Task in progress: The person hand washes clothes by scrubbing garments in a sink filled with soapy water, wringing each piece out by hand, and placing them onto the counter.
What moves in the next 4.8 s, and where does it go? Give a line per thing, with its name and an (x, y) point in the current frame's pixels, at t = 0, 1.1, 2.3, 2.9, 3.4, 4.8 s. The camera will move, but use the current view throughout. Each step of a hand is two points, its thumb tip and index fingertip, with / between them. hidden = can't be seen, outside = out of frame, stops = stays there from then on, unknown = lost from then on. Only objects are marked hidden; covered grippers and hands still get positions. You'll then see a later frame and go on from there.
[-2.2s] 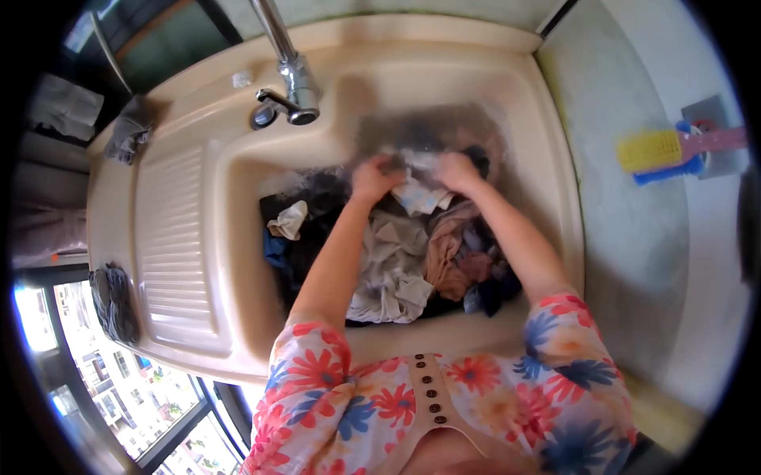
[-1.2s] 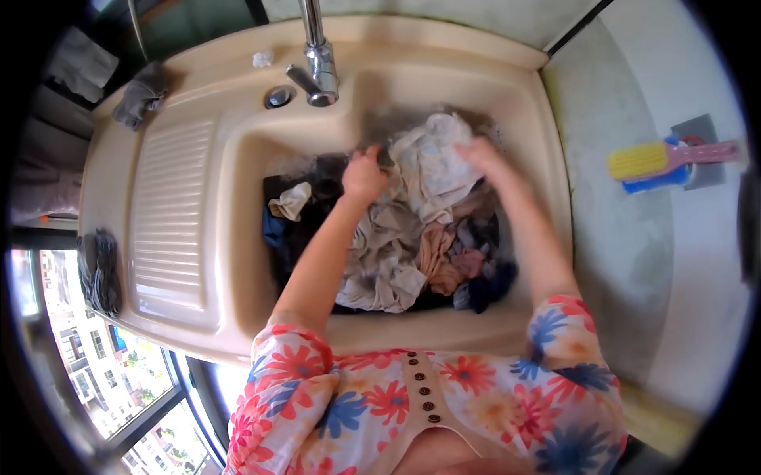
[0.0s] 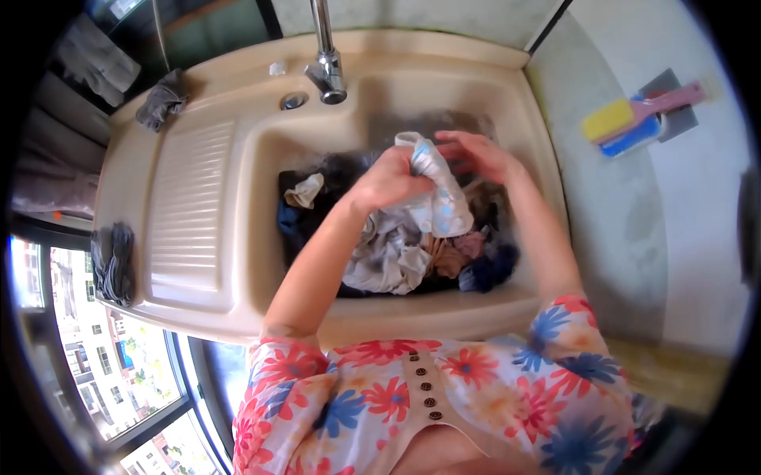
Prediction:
white garment with blue pattern: (436, 188) (388, 182) (406, 187) (385, 167) (402, 178) (386, 224)
left hand: (430, 187)/(441, 176) (404, 179)/(410, 178) (388, 174)/(381, 153) (411, 206)/(408, 198) (402, 209)/(384, 187) (462, 272)/(459, 265)
right hand: (449, 151)/(438, 143) (402, 192)/(402, 168) (412, 140)/(399, 141) (373, 161)/(376, 148) (390, 175)/(395, 164) (382, 236)/(380, 232)

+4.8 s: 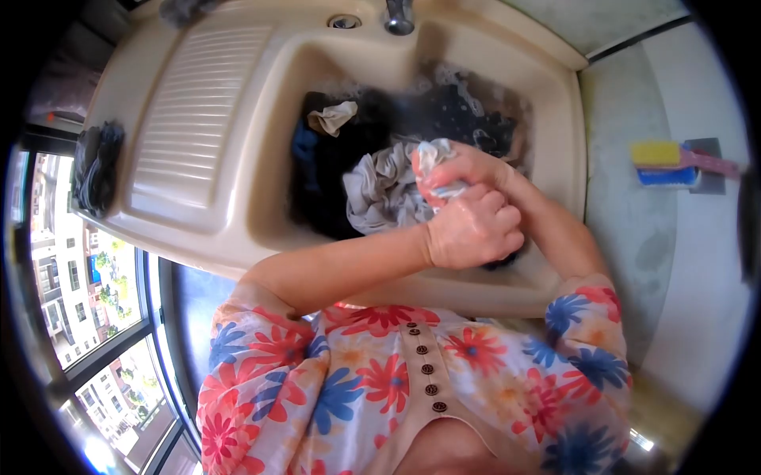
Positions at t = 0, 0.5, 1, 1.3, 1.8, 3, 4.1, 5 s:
white garment with blue pattern: (440, 172) (419, 193) (370, 135) (142, 116) (126, 150) (125, 160) stops
peach garment: hidden hidden hidden hidden (468, 196) (463, 177) (476, 102) (439, 111)
dark charcoal garment: (446, 116) (446, 116) (446, 116) (446, 116) (446, 116) (422, 113) (363, 107) (363, 107)
left hand: (498, 245)/(498, 237) (474, 247)/(477, 238) (349, 77)/(338, 71) (102, 126)/(104, 126) (122, 166)/(109, 159) (378, 126)/(384, 112) (491, 82)/(480, 94) (379, 177)/(387, 174)
right hand: (431, 184)/(428, 179) (415, 208)/(409, 198) (418, 119)/(387, 121) (406, 153)/(391, 148) (482, 144)/(487, 128) (461, 162)/(465, 152) (509, 87)/(508, 83) (484, 121)/(491, 110)

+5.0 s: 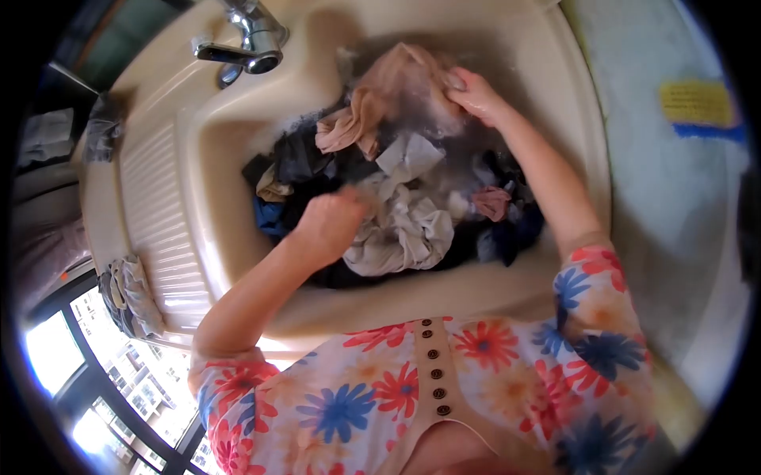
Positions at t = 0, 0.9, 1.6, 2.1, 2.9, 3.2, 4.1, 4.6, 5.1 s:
peach garment: (392, 95) (405, 116) (416, 121) (400, 114) (431, 140) (423, 141) (431, 127) (441, 143) (434, 151)
left hand: (344, 224)/(353, 214) (367, 96)/(395, 94) (363, 99)/(360, 94) (335, 104)/(341, 97) (343, 112)/(343, 107) (357, 123)/(350, 107) (363, 118)/(382, 113) (412, 125)/(401, 86) (396, 97)/(405, 100)
right hand: (447, 87)/(452, 66) (352, 149)/(361, 149) (461, 96)/(460, 86) (483, 130)/(481, 116) (518, 181)/(518, 171) (449, 109)/(451, 101) (368, 145)/(369, 140) (453, 112)/(462, 99) (378, 103)/(385, 91)

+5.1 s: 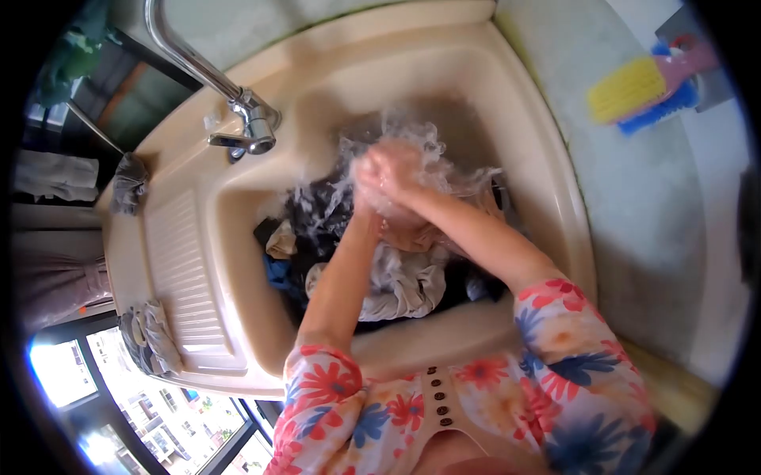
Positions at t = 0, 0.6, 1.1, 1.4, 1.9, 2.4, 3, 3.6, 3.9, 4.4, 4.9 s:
peach garment: (416, 208) (431, 195) (425, 190) (421, 192) (268, 133) (287, 159) (298, 174) (385, 179) (410, 194) (396, 173) (411, 188)
left hand: (379, 163)/(388, 164) (421, 177)/(411, 175) (379, 169)/(365, 151) (370, 186)/(372, 174) unknown
right hand: (361, 171)/(366, 160) (429, 158)/(439, 136) (437, 137)/(446, 121) (443, 172)/(447, 160) unknown

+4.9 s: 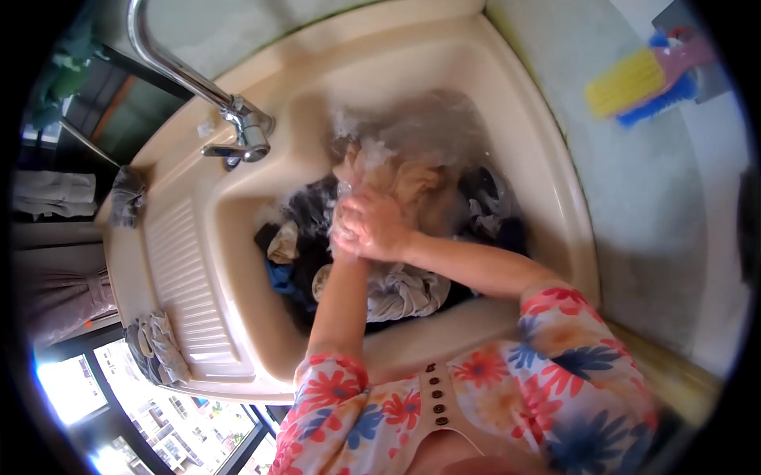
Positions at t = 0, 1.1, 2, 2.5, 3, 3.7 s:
peach garment: (410, 188) (384, 191) (376, 188) (395, 191) (406, 188) (401, 156)
left hand: (355, 176)/(373, 167) (337, 155)/(363, 148) (359, 170)/(361, 162) (394, 209)/(387, 187) (390, 197)/(386, 190) (377, 171)/(380, 172)
right hand: (346, 214)/(345, 194) (393, 167)/(398, 159) (371, 188)/(380, 179) (419, 156)/(402, 146) (422, 161)/(416, 152) (392, 217)/(385, 199)

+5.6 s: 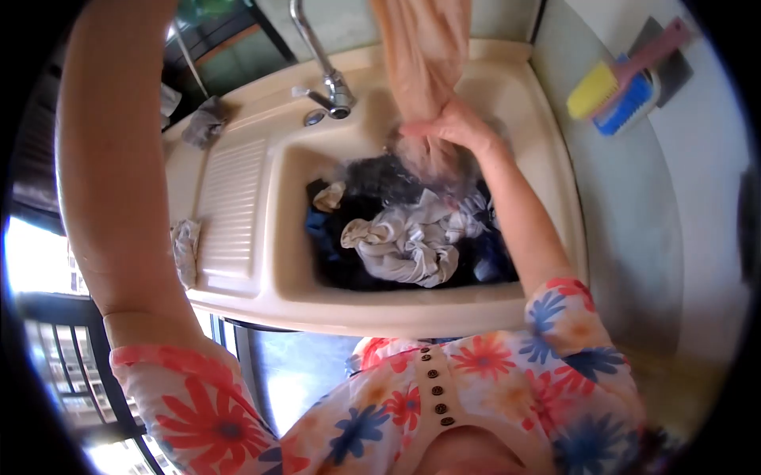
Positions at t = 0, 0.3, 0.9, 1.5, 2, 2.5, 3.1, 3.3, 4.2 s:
peach garment: hidden hidden (427, 176) (440, 91) (449, 150) (387, 170) (406, 200) (384, 192) (398, 206)

